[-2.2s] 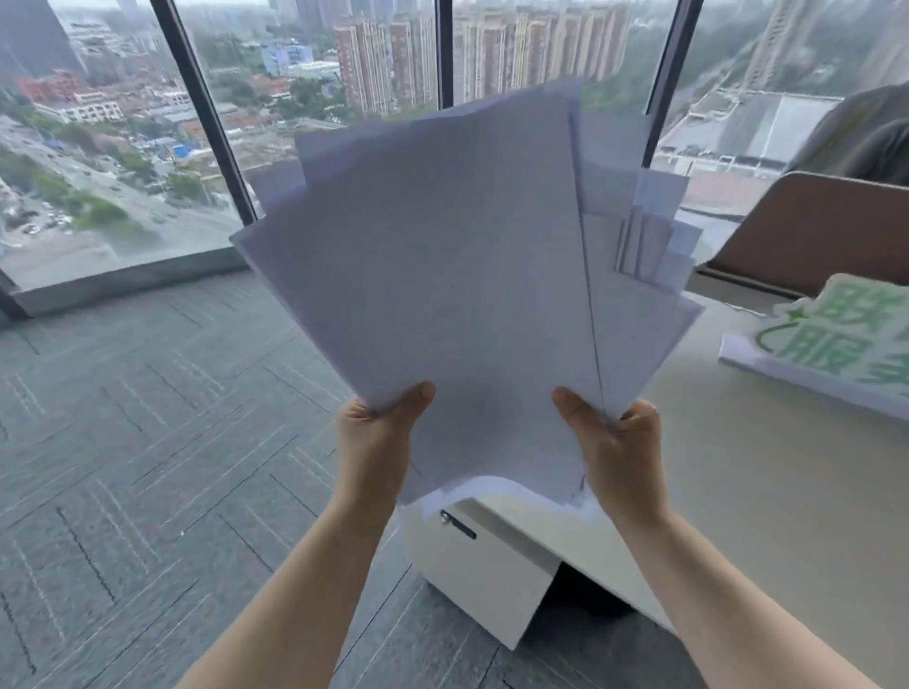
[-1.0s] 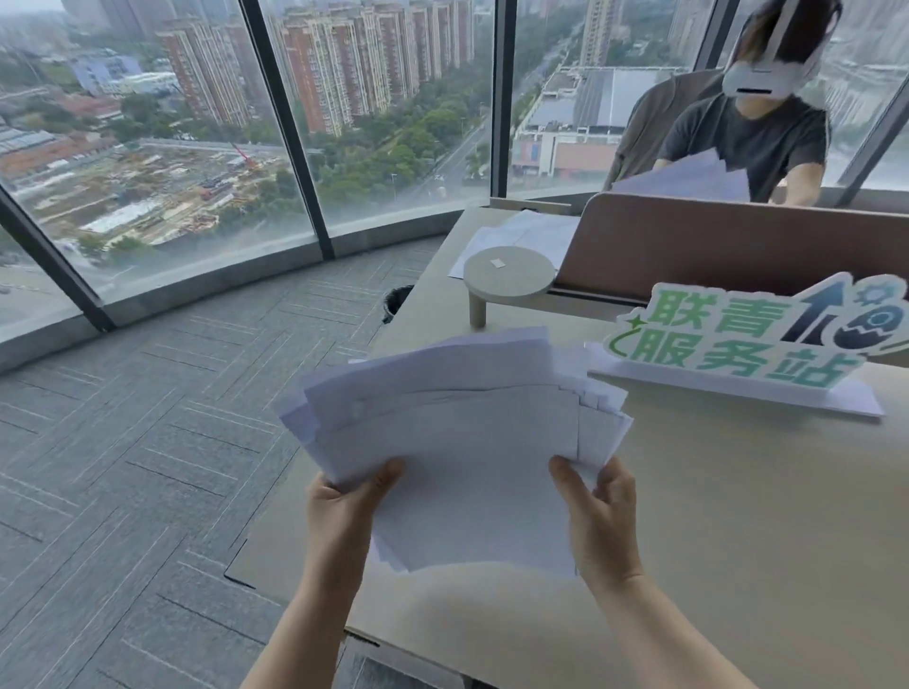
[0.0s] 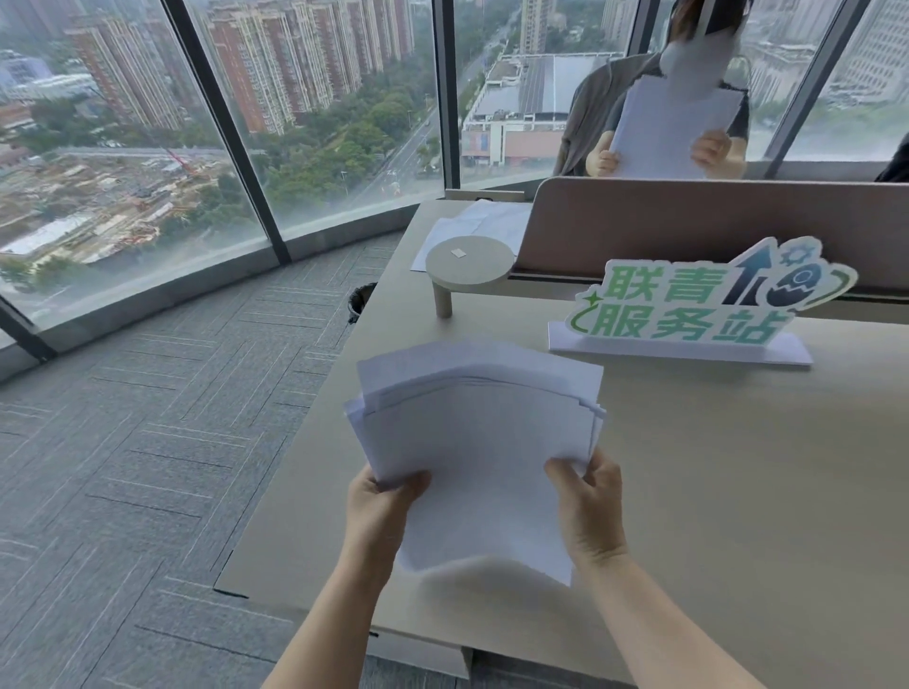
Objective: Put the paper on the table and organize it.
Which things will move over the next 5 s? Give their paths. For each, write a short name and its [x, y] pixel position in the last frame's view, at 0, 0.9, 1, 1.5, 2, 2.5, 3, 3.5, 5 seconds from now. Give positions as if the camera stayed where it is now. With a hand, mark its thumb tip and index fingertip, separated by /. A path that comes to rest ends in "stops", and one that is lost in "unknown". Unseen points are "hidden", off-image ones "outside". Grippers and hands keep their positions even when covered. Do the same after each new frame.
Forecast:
stack of white paper sheets: [480, 455] [524, 412] [514, 404] [519, 470] [510, 510] [517, 509] [524, 510] [525, 482] [536, 494]
left hand: [431, 482]/[424, 465] [436, 426]/[430, 438] [434, 406]/[428, 413] [485, 431]/[481, 432] [512, 469]/[505, 466] [417, 457]/[406, 446] [410, 486]/[398, 446] [408, 456]/[412, 436] [420, 426]/[418, 443]
right hand: [549, 469]/[545, 470] [597, 426]/[631, 383] [616, 415]/[657, 368] [623, 469]/[627, 460] [597, 512]/[597, 500] [608, 510]/[611, 495] [618, 515]/[618, 502] [626, 500]/[626, 484] [664, 455]/[638, 453]

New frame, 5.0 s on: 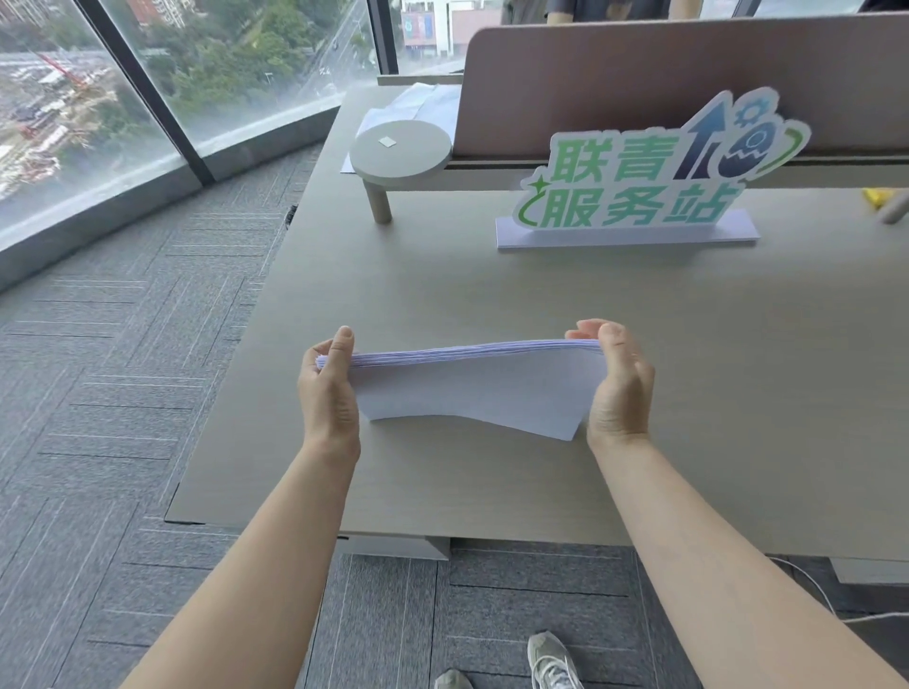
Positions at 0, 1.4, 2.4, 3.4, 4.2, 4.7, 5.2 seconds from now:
stack of white paper sheets: [476, 386] [481, 382] [433, 385] [396, 357] [404, 340] [342, 336] [321, 339]
left hand: [346, 331]/[348, 350] [390, 399]/[378, 372] [365, 419]/[361, 408] [299, 389]/[293, 372] [346, 357]/[353, 345] [287, 351]/[291, 352] [266, 350]/[268, 350]
right hand: [603, 332]/[578, 333] [554, 396]/[554, 382] [538, 359]/[540, 351] [460, 365]/[456, 371] [457, 330]/[449, 323] [410, 333]/[409, 332] [382, 331]/[379, 335]

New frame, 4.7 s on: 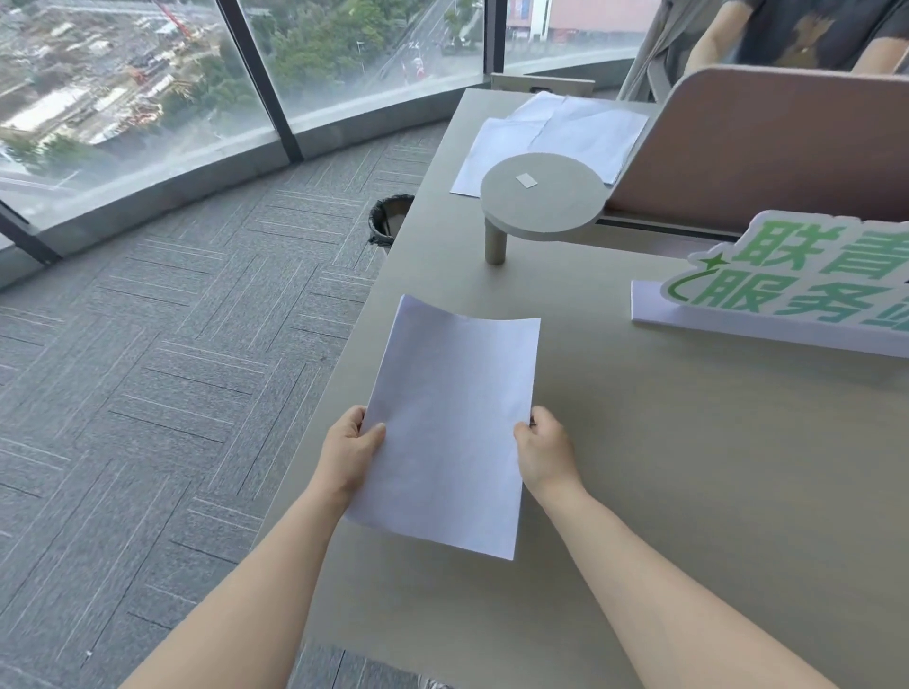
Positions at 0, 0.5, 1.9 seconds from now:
stack of white paper sheets: [447, 423] [417, 411] [419, 411]
left hand: [382, 431]/[385, 428] [353, 411]/[356, 413] [347, 408]/[342, 394]
right hand: [527, 432]/[530, 437] [488, 415]/[487, 422] [495, 416]/[496, 425]

